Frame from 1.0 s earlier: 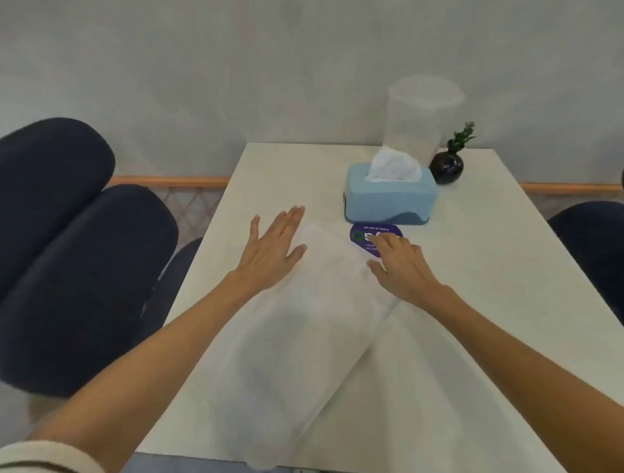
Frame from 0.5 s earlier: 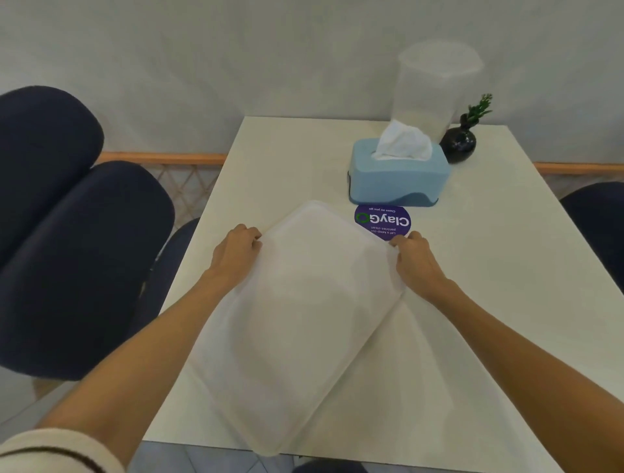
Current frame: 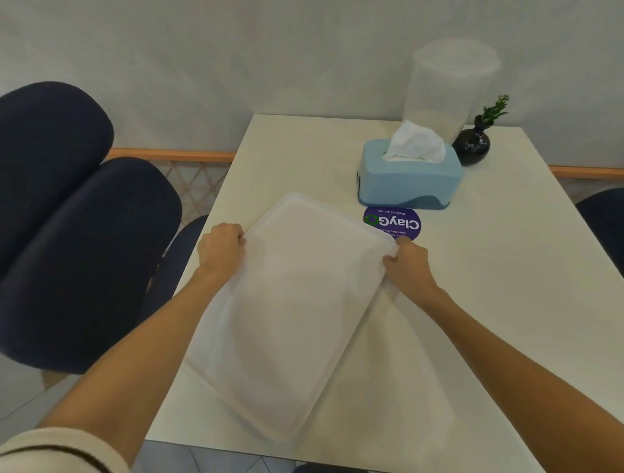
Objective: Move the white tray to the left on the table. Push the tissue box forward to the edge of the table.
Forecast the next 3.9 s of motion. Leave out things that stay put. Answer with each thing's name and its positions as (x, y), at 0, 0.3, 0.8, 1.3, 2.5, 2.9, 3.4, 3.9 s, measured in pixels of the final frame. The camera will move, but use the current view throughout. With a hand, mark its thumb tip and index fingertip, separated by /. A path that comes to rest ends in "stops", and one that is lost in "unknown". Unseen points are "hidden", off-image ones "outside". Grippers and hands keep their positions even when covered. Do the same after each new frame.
white plastic tray: (291, 304) (282, 290) (269, 268) (265, 269) (305, 226) stops
light blue tissue box: (409, 174) (409, 174) (409, 174) (409, 174) (408, 173) (408, 170) (355, 131) (297, 128)
left hand: (239, 235)/(237, 236) (219, 240)/(216, 245) (208, 237)/(206, 237) (209, 239)/(205, 238) (373, 159)/(365, 175) (373, 160)/(373, 170) (314, 123)/(317, 124) (267, 117)/(267, 125)
right hand: (387, 257)/(394, 244) (359, 271)/(363, 266) (350, 239)/(348, 238) (349, 243)/(347, 240) (452, 162)/(448, 172) (449, 160)/(447, 168) (396, 123)/(393, 129) (329, 115)/(330, 128)

